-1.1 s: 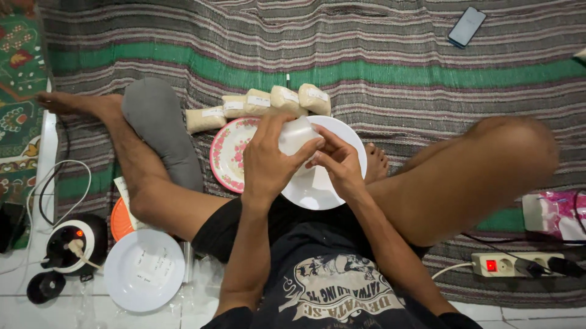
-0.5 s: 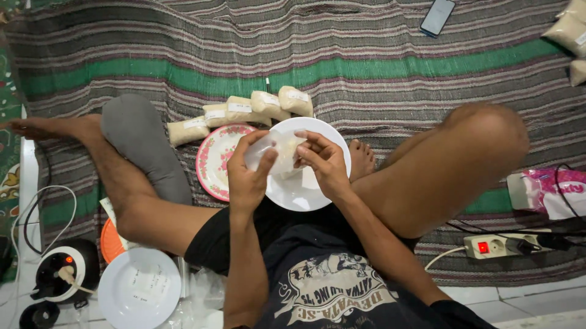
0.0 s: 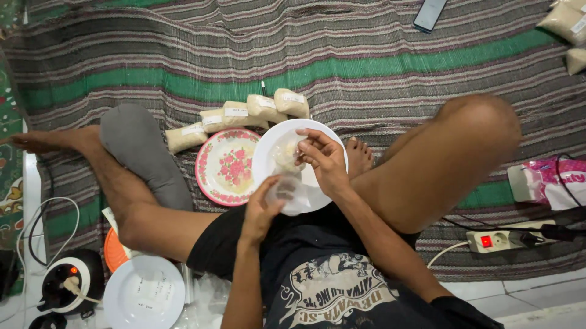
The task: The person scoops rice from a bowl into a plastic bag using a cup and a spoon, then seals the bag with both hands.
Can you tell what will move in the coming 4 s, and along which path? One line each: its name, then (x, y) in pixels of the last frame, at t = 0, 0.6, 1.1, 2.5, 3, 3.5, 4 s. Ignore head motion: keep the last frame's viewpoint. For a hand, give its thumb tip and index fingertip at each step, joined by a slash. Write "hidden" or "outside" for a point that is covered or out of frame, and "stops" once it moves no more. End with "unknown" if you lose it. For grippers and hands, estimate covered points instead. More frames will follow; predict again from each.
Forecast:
translucent plastic cup: (287, 195) hidden hidden (309, 180) stops
left hand: (284, 200)/(282, 177) (307, 184)/(310, 170) (316, 180)/(308, 165) (282, 154)/(286, 154) (271, 158)/(271, 148) (279, 154)/(288, 162) (293, 163)/(276, 150)
right hand: (301, 145)/(298, 131) (299, 148)/(297, 131) (299, 148)/(296, 131) (299, 150)/(295, 138) (307, 140)/(301, 137) (297, 148)/(297, 136) (298, 147)/(298, 144)

